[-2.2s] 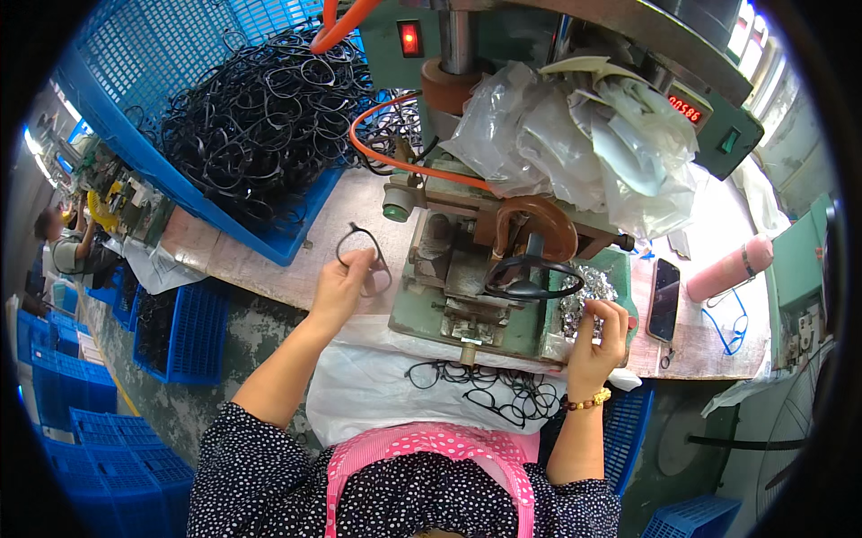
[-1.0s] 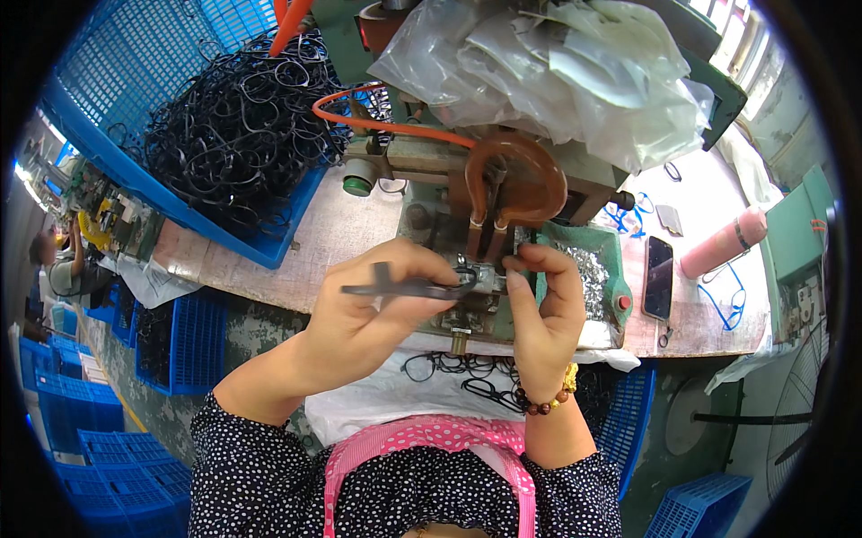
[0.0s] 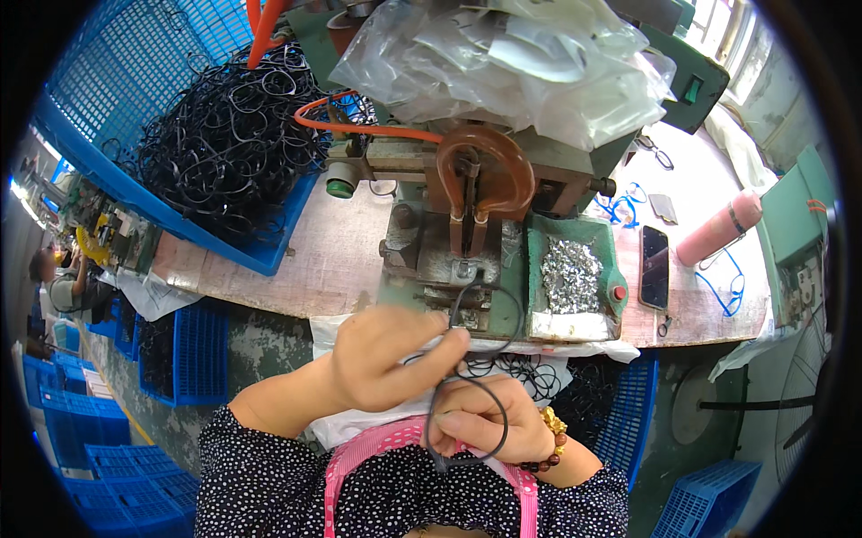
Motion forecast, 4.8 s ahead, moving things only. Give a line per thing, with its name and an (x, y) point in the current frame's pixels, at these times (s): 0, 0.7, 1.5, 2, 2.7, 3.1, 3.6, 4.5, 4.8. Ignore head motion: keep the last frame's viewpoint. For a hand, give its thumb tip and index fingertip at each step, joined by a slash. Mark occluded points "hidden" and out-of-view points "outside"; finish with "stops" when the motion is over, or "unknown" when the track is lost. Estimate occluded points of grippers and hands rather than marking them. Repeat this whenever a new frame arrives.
black eyeglass frame: (470, 369) (501, 257) (492, 255) (488, 250) (488, 250) (488, 250) hidden hidden hidden
black eyeglass frame: hidden hidden hidden hidden hidden hidden hidden (379, 164) (326, 202)
left hand: (440, 358)/(459, 334) (456, 286)/(453, 262) (443, 284)/(449, 261) (345, 268)/(338, 278) (348, 260)/(343, 269) (347, 256)/(343, 264) (349, 258)/(345, 265) (374, 190)/(372, 185) (318, 196)/(315, 203)
right hand: (441, 420)/(429, 440) (586, 305)/(577, 294) (561, 275)/(564, 269) (562, 277)/(565, 272) (579, 264)/(585, 254) (576, 263)/(571, 257) (575, 264)/(570, 257) (571, 282)/(566, 271) (573, 278)/(567, 269)

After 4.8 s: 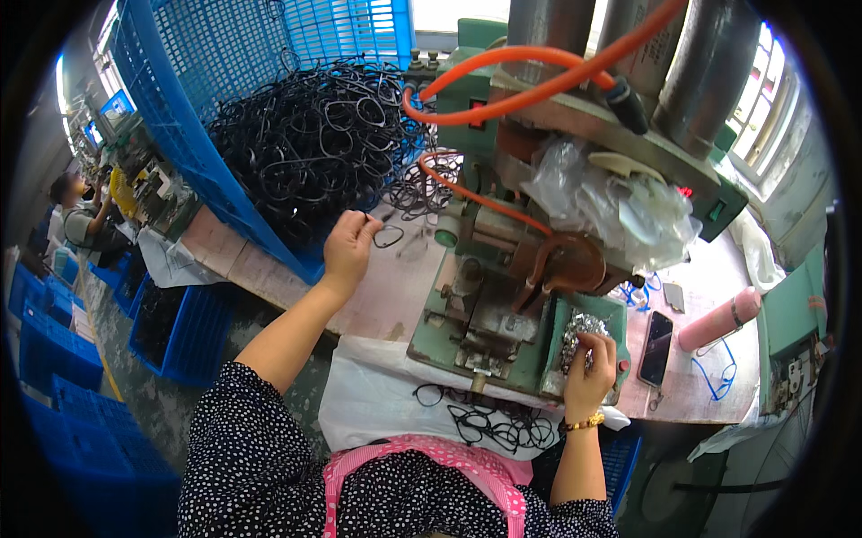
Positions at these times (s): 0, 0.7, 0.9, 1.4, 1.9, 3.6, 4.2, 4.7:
black eyeglass frame: (379, 231) (431, 234) (431, 237) (516, 313) (519, 324) (527, 295) hidden hidden
black eyeglass frame: hidden (408, 319) (408, 319) (408, 319) (408, 319) (347, 284) (458, 279) (469, 277)
left hand: (377, 225)/(373, 230) (432, 249)/(438, 230) (428, 251)/(435, 232) (491, 327)/(502, 314) (504, 339)/(509, 322) (340, 290)/(343, 288) (432, 286)/(450, 275) (429, 274)/(444, 265)
right hand: (586, 347)/(583, 338) (513, 324)/(549, 286) (510, 321)/(543, 285) (529, 326)/(556, 288) (641, 361)/(653, 345) (575, 371)/(578, 361) (550, 329)/(563, 304) (506, 318)/(538, 283)

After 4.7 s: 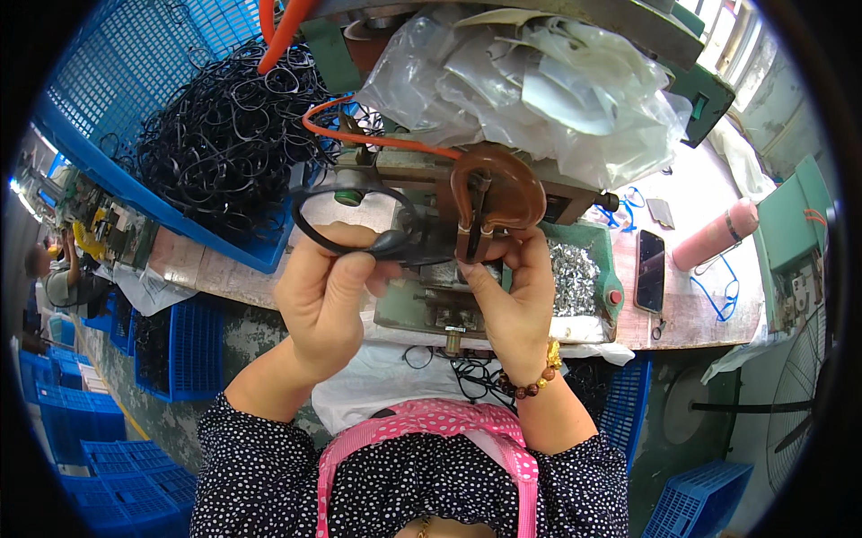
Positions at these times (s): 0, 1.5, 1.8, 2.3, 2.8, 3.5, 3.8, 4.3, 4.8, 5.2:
black eyeglass frame: (384, 237) (505, 274) (500, 267) (500, 267) (500, 267) hidden hidden hidden hidden hidden
black eyeglass frame: hidden hidden hidden (362, 235) (317, 246) (342, 221) (346, 199) (349, 201) (354, 200) (368, 223)
left hand: (345, 243)/(363, 227) (477, 298)/(469, 269) (380, 204)/(373, 193) (349, 249)/(351, 243) (322, 258)/(327, 237) (332, 235)/(347, 215) (332, 209)/(347, 192) (334, 213)/(348, 195) (337, 215)/(349, 195) (347, 226)/(362, 197)
right hand: (465, 267)/(495, 221) (563, 292)/(566, 287) (582, 283)/(584, 282) (570, 286)/(572, 279) (551, 281)/(553, 275) (493, 276)/(493, 270) (469, 272)/(496, 236) (470, 272)/(502, 227) (469, 270)/(493, 231) (467, 270)/(494, 229)

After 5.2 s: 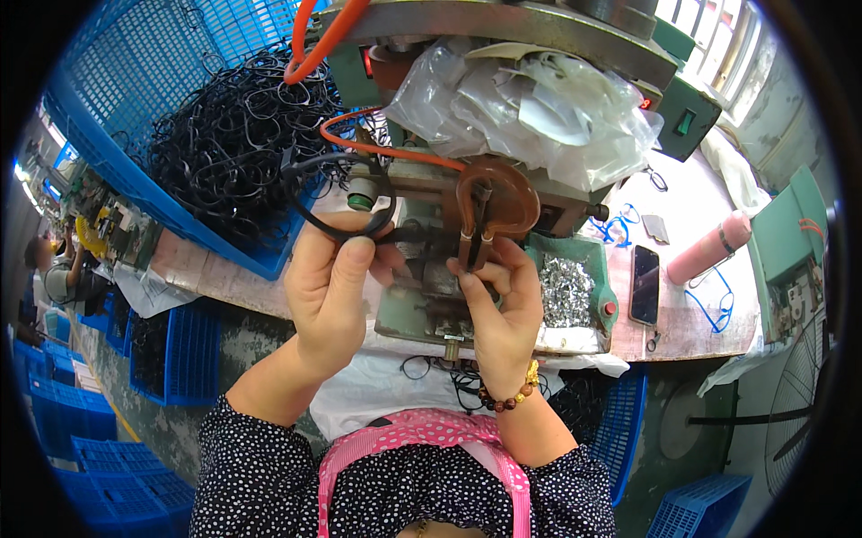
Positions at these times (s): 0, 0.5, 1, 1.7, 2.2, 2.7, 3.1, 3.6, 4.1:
black eyeglass frame: (377, 229) (372, 205) (390, 246) (471, 271) (482, 280) (497, 274) (505, 268) stops
black eyeglass frame: hidden hidden hidden hidden hidden hidden hidden (351, 241) (348, 273)
left hand: (358, 231)/(372, 205) (353, 218)/(368, 198) (367, 260)/(382, 234) (441, 294)/(452, 277) (461, 306)/(468, 281) (460, 300)/(466, 277) (217, 160)/(199, 139) (322, 217)/(326, 207) (317, 280)/(320, 271)
right hand: (466, 280)/(493, 241) (467, 281)/(492, 246) (468, 281)/(495, 244) (500, 283)/(523, 241) (605, 302)/(612, 286) (568, 297)/(571, 295) (571, 299)/(572, 292) (576, 294)/(579, 285) (573, 294)/(576, 285)

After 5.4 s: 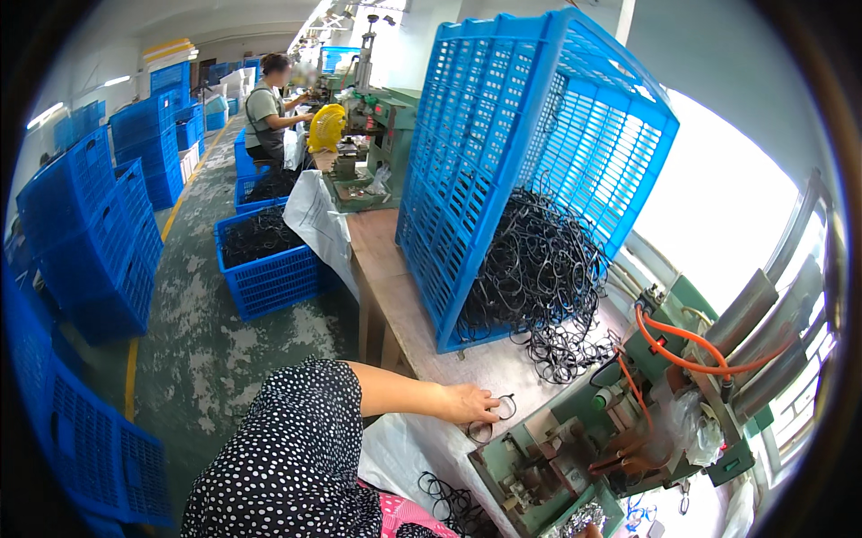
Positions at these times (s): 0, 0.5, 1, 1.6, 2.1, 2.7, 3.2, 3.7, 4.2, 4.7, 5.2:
black eyeglass frame: (492, 418) (486, 400) (592, 405) (592, 460) (608, 476) (614, 476) (609, 477) (609, 477) (609, 477) hidden hidden
black eyeglass frame: hidden hidden hidden hidden hidden hidden hidden (473, 398) (480, 409) (503, 374) (558, 379)
left hand: (476, 419)/(492, 418) (468, 403)/(478, 396) (551, 397)/(568, 396) (567, 460)/(576, 456) (570, 486)/(582, 470) (572, 474)/(582, 463) (555, 273)/(557, 275) (469, 423)/(474, 420) (511, 402)/(502, 401) (513, 388)/(514, 384) (586, 394)/(583, 391)
right hand: (584, 531)/(589, 527) (584, 534)/(589, 527) (575, 484)/(597, 476) (575, 482)/(603, 471) outside (579, 527)/(582, 527) (581, 530)/(588, 525) (580, 532)/(586, 525) (579, 532)/(583, 525) (578, 498)/(587, 493) (567, 477)/(592, 471)

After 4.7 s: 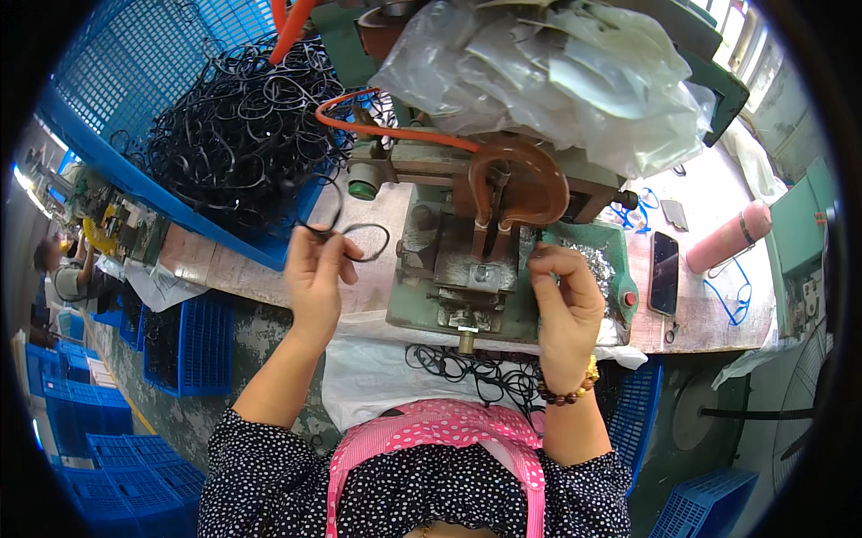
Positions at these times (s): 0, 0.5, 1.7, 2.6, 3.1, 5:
black eyeglass frame: (339, 226) (360, 189) (493, 245) (538, 259) (538, 259) hidden
left hand: (338, 243)/(335, 238) (343, 201)/(350, 195) (471, 288)/(471, 268) (319, 195)/(316, 189) (340, 190)/(345, 181) (450, 290)/(448, 272)
right hand: (533, 278)/(536, 267) (485, 277)/(511, 243) (587, 276)/(594, 245) (588, 284)/(590, 282) (588, 285)/(588, 276) (500, 274)/(525, 227)

